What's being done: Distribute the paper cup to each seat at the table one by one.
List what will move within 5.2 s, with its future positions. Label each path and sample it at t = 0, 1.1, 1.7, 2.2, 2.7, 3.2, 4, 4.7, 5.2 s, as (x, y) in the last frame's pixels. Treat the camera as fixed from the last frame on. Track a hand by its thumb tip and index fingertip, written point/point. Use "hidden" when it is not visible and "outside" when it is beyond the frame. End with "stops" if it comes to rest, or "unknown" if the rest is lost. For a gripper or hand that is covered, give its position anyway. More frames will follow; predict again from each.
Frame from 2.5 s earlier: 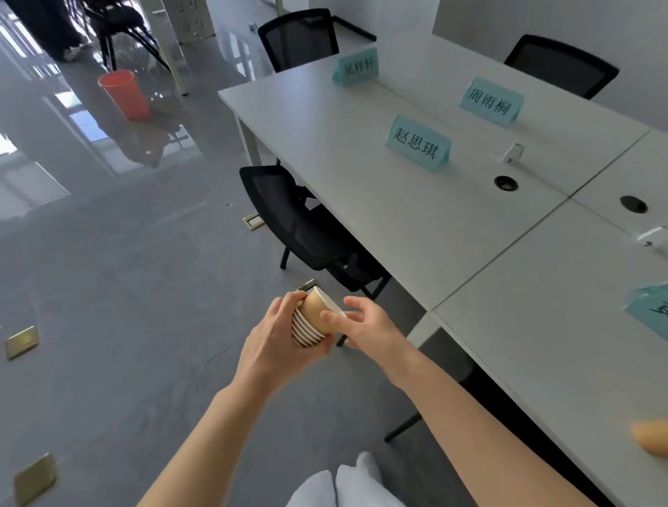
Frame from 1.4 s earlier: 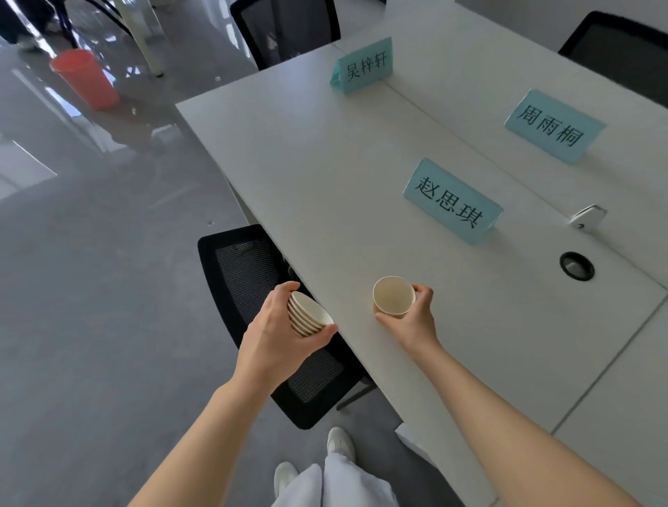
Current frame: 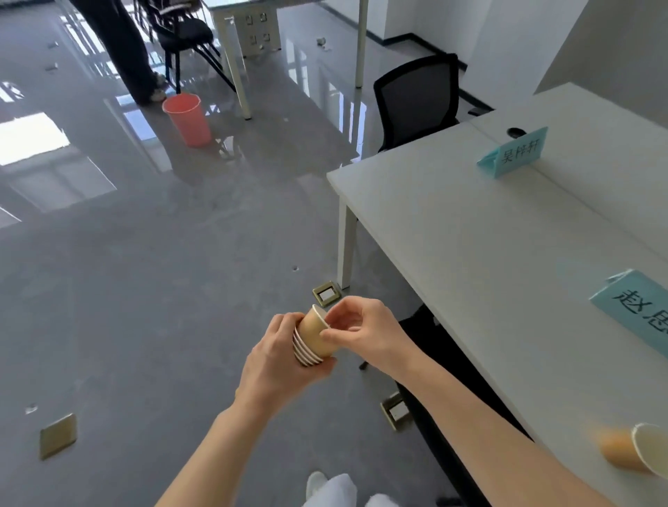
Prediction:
stack of paper cups: (304, 348) (296, 142) (293, 80) (367, 70) (397, 72) (400, 52) (378, 8) outside outside
brown paper cup: (316, 329) (314, 137) (314, 87) (422, 118) (451, 146) (447, 148) (447, 148) hidden hidden
left hand: (333, 361)/(309, 324) (310, 147)/(300, 134) (301, 84)/(304, 78) (371, 76)/(374, 68) (399, 79)/(406, 68) (400, 60)/(408, 49) (379, 12)/(387, 8) (456, 2)/outside (498, 1)/outside
right hand: (319, 335)/(324, 324) (308, 118)/(322, 122) (305, 68)/(320, 74) (412, 99)/(432, 110) (437, 128)/(463, 141) (417, 49)/(414, 49) (386, 0)/(390, 0) outside/(472, 6) outside

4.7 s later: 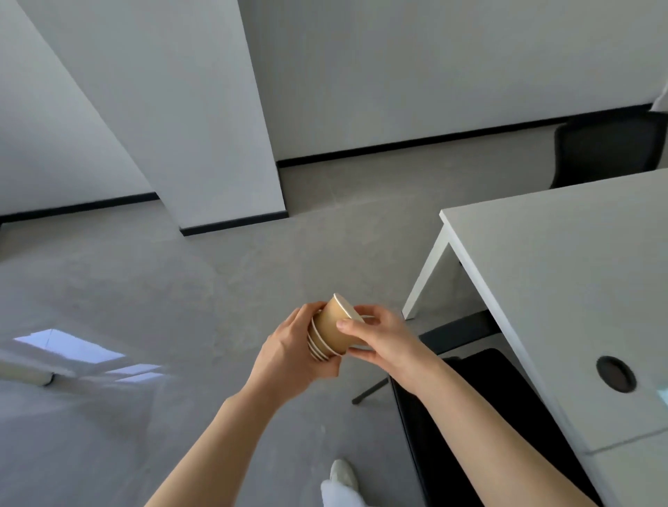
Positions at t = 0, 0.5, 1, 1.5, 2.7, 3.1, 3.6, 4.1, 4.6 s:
stack of paper cups: (318, 343) (305, 219) (328, 154) (412, 121) (582, 81) (643, 96) (662, 108) outside (658, 55)
brown paper cup: (339, 322) (328, 211) (354, 154) (436, 120) (620, 156) outside outside stops
left hand: (342, 359)/(330, 308) (320, 234)/(309, 207) (339, 167)/(337, 147) (420, 133)/(421, 114) (586, 90)/(599, 79) (650, 103)/(663, 96) (667, 115)/outside outside (653, 59)/outside
right hand: (336, 323)/(346, 311) (322, 204)/(336, 203) (346, 139)/(367, 147) (432, 106)/(447, 112) (617, 132)/(638, 156) outside outside outside (661, 47)/(665, 56)

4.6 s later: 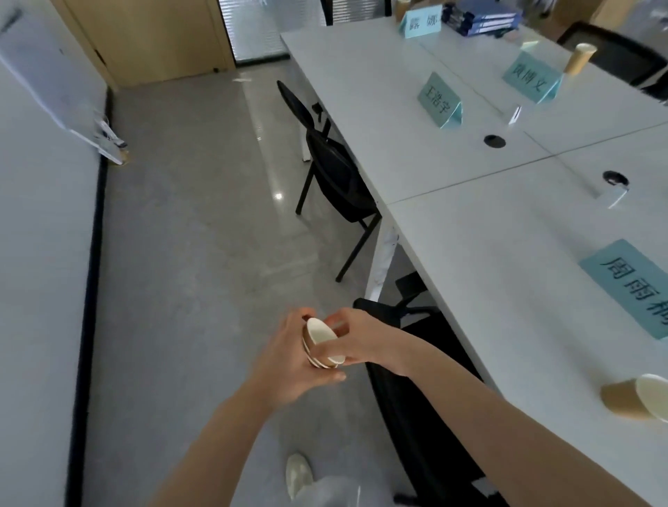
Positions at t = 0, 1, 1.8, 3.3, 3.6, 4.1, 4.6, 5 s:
stack of paper cups: (314, 349) (278, 151) (283, 78) (266, 38) (221, 15) (217, 3) outside outside
brown paper cup: (324, 341) (300, 174) (336, 114) (398, 140) (398, 140) hidden hidden hidden
left hand: (347, 381)/(316, 318) (294, 157)/(292, 143) (293, 82)/(294, 69) (279, 26)/(271, 26) outside/(223, 6) outside outside outside
right hand: (312, 354)/(318, 336) (283, 140)/(289, 147) (326, 75)/(343, 87) (277, 46)/(284, 50) (219, 22)/(228, 28) (213, 5)/(224, 13) outside outside

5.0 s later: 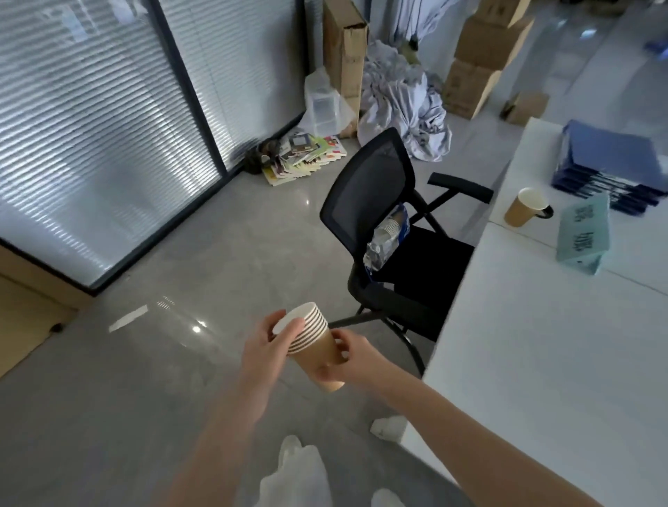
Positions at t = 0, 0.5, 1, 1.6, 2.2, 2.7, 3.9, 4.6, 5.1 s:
stack of paper cups: (313, 345) (377, 286) (419, 256) (405, 277) (390, 283) (403, 262) (397, 262) stops
brown paper cup: (525, 207) (525, 207) (525, 207) (525, 207) (525, 207) (525, 207) (525, 206) (584, 266) (584, 273)
left hand: (303, 318)/(297, 312) (384, 241)/(381, 237) (450, 220)/(432, 208) (428, 246)/(415, 236) (402, 256)/(406, 243) (416, 241)/(421, 234) (489, 280)/(512, 267) (506, 280)/(509, 271) (510, 283)/(519, 268)
right hand: (317, 374)/(324, 336) (368, 286)/(389, 268) (419, 234)/(441, 232) (413, 261)/(423, 262) (403, 273)/(413, 274) (424, 267)/(426, 269) (511, 208)/(540, 201) (564, 258)/(597, 261) (567, 279)/(603, 287)

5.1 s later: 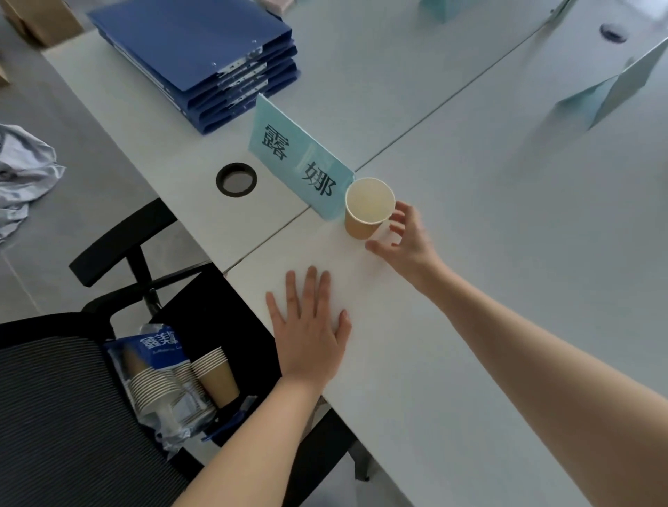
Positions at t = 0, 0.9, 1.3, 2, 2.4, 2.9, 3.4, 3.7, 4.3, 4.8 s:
brown paper cup: hidden outside outside outside outside outside outside outside (661, 53) (648, 61)
left hand: (342, 312)/(321, 276) (662, 475)/(618, 422) outside outside outside outside outside/(664, 157) outside/(648, 144) outside/(646, 145) outside/(646, 151)
right hand: (366, 242)/(390, 207) outside outside outside outside outside outside outside outside outside

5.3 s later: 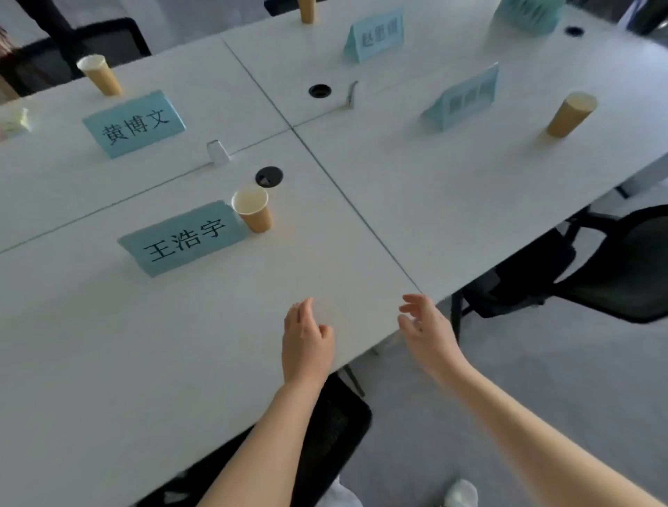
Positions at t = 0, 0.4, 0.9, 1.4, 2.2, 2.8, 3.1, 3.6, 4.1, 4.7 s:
brown paper cup: (571, 114) (571, 114) (571, 114) (571, 114) (571, 114) (540, 81) (514, 73) (507, 73) stops
left hand: (317, 327)/(306, 301) (553, 349)/(541, 322) (617, 265)/(610, 249) (586, 188)/(574, 181) (559, 157)/(538, 148) (529, 146)/(496, 147) (526, 149)/(495, 148) (526, 150)/(496, 149) (549, 151)/(522, 151) outside
right hand: (404, 316)/(404, 297) (667, 350)/(655, 327) outside outside (594, 116)/(590, 93) (540, 90)/(542, 79) (512, 80)/(515, 71) (524, 96)/(520, 79) (638, 118)/(624, 110) outside

